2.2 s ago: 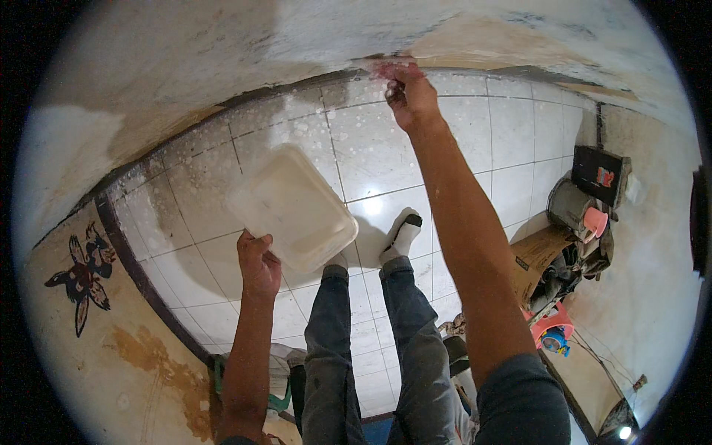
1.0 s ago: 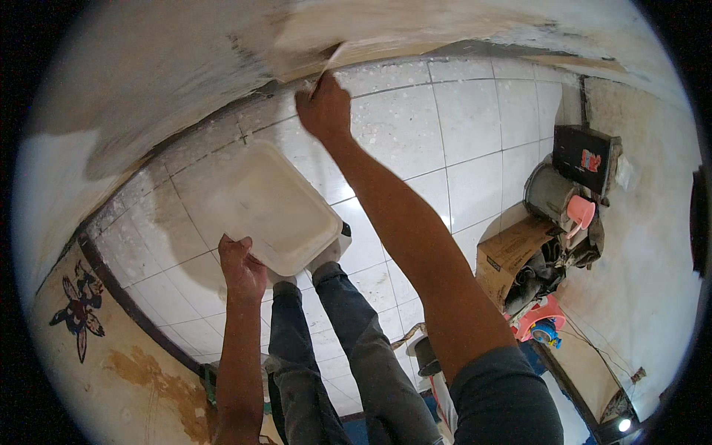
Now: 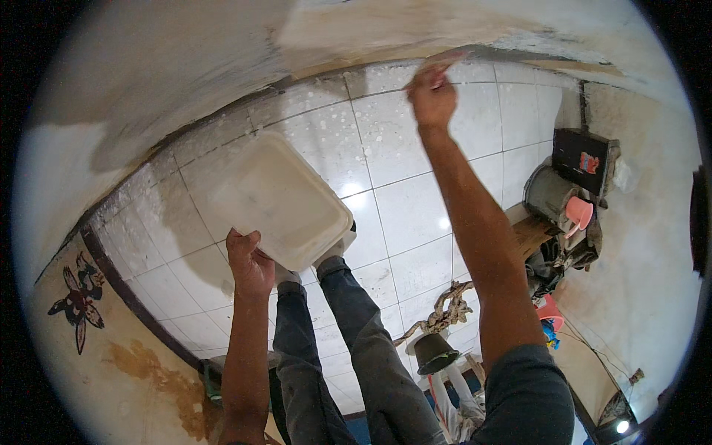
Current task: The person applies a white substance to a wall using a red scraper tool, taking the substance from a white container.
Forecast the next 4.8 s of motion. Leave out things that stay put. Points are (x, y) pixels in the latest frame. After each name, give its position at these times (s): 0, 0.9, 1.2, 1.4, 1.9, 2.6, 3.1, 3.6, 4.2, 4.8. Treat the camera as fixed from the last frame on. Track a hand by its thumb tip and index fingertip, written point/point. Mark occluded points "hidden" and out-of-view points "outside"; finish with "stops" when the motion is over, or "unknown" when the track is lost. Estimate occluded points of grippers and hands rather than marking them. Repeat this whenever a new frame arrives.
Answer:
white plastic container: (283, 201) (204, 261) (186, 283) (194, 288) (225, 285) (315, 271) (368, 258) (408, 184) (423, 161) (424, 162)
red scraper: (439, 70) (351, 42) (184, 160) (250, 221) (274, 357) (331, 305) (445, 276) (525, 136) (479, 67) (481, 76)
left hand: (256, 237)/(249, 208) (186, 290)/(188, 266) (173, 310)/(174, 285) (175, 318)/(175, 292) (210, 310)/(215, 281) (286, 300)/(297, 252) (337, 282)/(352, 246) (381, 215)/(374, 178) (406, 181)/(390, 160) (408, 184)/(386, 153)
right hand: (415, 74)/(415, 82) (316, 55)/(334, 57) (191, 190)/(203, 180) (241, 250)/(248, 233) (323, 394)/(333, 366) (383, 326)/(393, 300) (496, 287)/(487, 271) (538, 160)/(536, 157) (483, 74)/(483, 75) (485, 81)/(486, 77)

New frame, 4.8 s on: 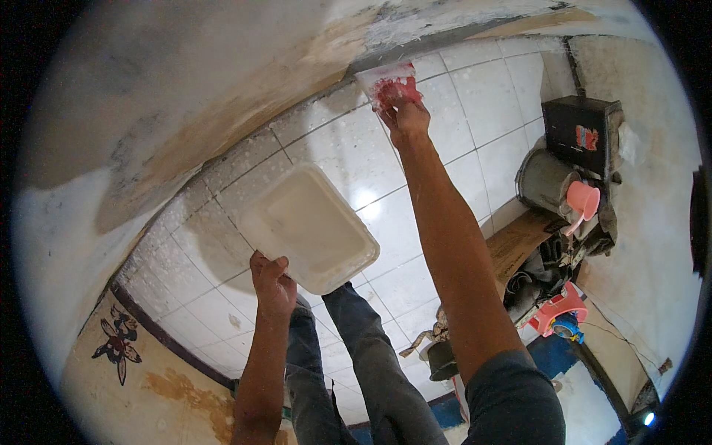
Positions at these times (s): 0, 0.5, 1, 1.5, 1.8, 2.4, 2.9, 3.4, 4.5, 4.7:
white plastic container: (309, 228) (304, 253) (293, 262) (276, 265) (265, 273) (257, 295) (296, 302) (321, 296) (255, 284) (229, 287)
red scraper: (390, 86) (392, 69) (408, 67) (390, 80) (379, 52) (359, 220) (321, 332) (350, 328) (377, 249) (374, 108)
left hand: (282, 262)/(274, 227) (278, 287)/(270, 253) (268, 290)/(265, 265) (256, 294)/(255, 267) (246, 305)/(245, 278) (239, 322)/(239, 299) (273, 322)/(279, 294) (291, 320)/(300, 284) (214, 324)/(223, 269) (196, 329)/(205, 280)
right hand: (395, 91)/(399, 83) (397, 87)/(400, 71) (387, 74)/(387, 74) (381, 96)/(384, 101) (347, 73)/(364, 66) (365, 274)/(386, 252) (371, 348)/(371, 326) (401, 345)/(403, 315) (431, 292)/(424, 268) (396, 172)/(395, 153)

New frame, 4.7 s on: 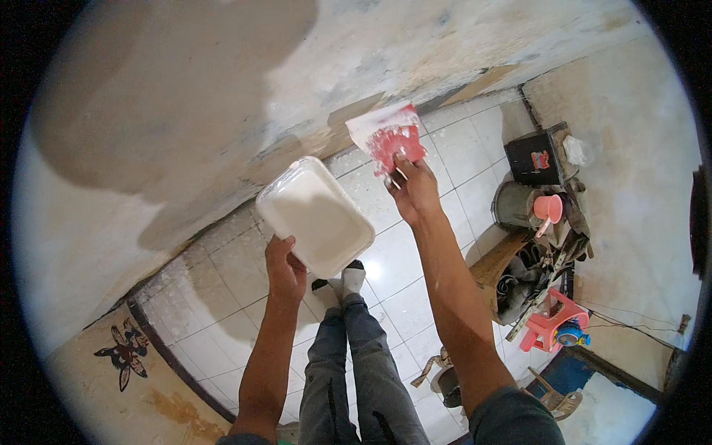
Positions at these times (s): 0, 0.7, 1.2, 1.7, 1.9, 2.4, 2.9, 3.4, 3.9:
white plastic container: (315, 217) (292, 249) (292, 251) (288, 255) (290, 255) (294, 263) (295, 260) (299, 260) (286, 270)
red scraper: (388, 135) (386, 95) (393, 130) (437, 47) (415, 112) (411, 15) (388, 97) (450, 90) (312, 120)
left hand: (289, 239)/(294, 221) (268, 273)/(272, 252) (267, 275)/(273, 256) (265, 278)/(269, 258) (266, 280)/(271, 259) (269, 286)/(272, 268) (270, 285)/(276, 265) (273, 283)/(278, 262) (264, 294)/(265, 273)
right hand: (398, 157)/(397, 152) (392, 96)/(393, 91) (403, 143)/(403, 132) (460, 58)/(450, 51) (430, 127)/(428, 111) outside/(428, 4) (399, 89)/(397, 83) (444, 99)/(448, 92) (309, 145)/(319, 136)

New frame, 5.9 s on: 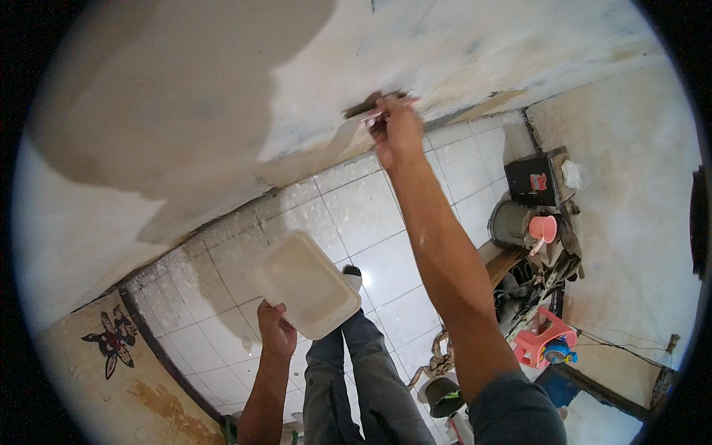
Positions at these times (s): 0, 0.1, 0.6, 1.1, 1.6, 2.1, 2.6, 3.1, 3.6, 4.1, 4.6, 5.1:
white plastic container: (306, 285) (309, 286) (334, 298) (365, 307) (371, 330) (351, 353) (377, 357) (383, 390) (408, 412) (444, 420) (507, 371) (480, 392)
red scraper: (387, 109) (475, 61) (472, 316) (522, 323) (547, 312) (564, 315) (618, 410) hidden hidden hidden hidden hidden
left hand: (284, 308)/(283, 285) (282, 310)/(285, 287) (299, 320)/(308, 294) (314, 345)/(328, 297) (314, 372)/(333, 333) (294, 397)/(313, 359) (305, 405)/(326, 358) (315, 437)/(342, 369) outside/(359, 391) outside/(403, 405) outside/(415, 392) outside/(435, 380)
right hand: (385, 102)/(388, 99) (494, 72)/(486, 58) (479, 327)/(483, 307) (528, 335)/(528, 329) (549, 328)/(551, 321) (565, 333)/(568, 322) unknown

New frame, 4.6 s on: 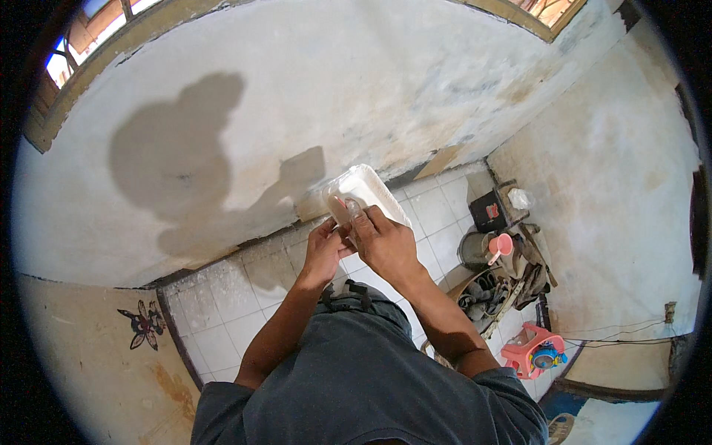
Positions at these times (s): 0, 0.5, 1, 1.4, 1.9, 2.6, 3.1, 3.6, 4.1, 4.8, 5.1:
red scraper: (346, 211) (383, 201) (380, 199) (382, 194) (391, 184) (361, 192) (361, 190) (373, 200) (397, 201) (419, 153) (417, 141)
left hand: (345, 224)/(351, 216) (352, 224)/(357, 217) (357, 224)/(363, 216) (354, 220)/(359, 212) (357, 225)/(362, 217) (350, 219)/(355, 214) (351, 218)/(357, 213) (352, 218)/(357, 211) (358, 219)/(361, 214) (347, 197)/(348, 192) (344, 200)/(344, 196)
right hand: (356, 232)/(355, 213) (399, 200)/(397, 185) (398, 191)/(395, 178) (400, 185)/(398, 171) (404, 196)/(403, 188) (375, 216)/(369, 189) (380, 212)/(371, 190) (386, 198)/(392, 193) (421, 196)/(418, 193) (427, 164)/(425, 158) (422, 149)/(420, 146)

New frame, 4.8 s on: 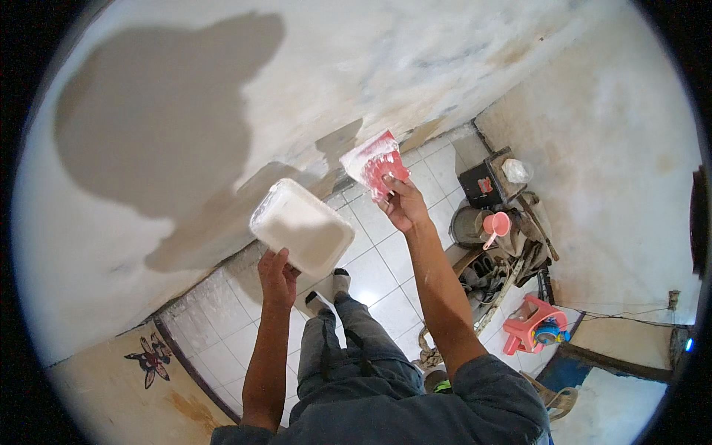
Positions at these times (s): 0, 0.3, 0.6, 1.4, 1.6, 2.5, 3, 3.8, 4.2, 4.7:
white plastic container: (301, 228) (297, 234) (297, 234) (284, 251) (268, 257) (254, 260) (254, 258) (248, 261) (246, 264) (241, 266)
red scraper: (376, 164) (372, 143) (377, 127) (337, 140) (329, 98) (344, 112) (330, 133) (292, 125) (333, 136) (322, 187)
left hand: (284, 250)/(288, 237) (280, 255)/(282, 244) (278, 260)/(280, 247) (267, 275)/(271, 263) (252, 282)/(254, 267) (235, 283)/(241, 269) (234, 281)/(239, 265) (229, 286)/(232, 270) (228, 288)/(231, 272) (225, 291)/(228, 277)
right hand: (387, 179)/(385, 169) (380, 155)/(378, 149) (388, 136)/(384, 131) (343, 132)/(338, 129) (338, 83)/(332, 84) (361, 119)/(355, 115) (318, 147)/(326, 148) (286, 136)/(294, 142) (318, 151)/(324, 154) (324, 185)/(324, 184)

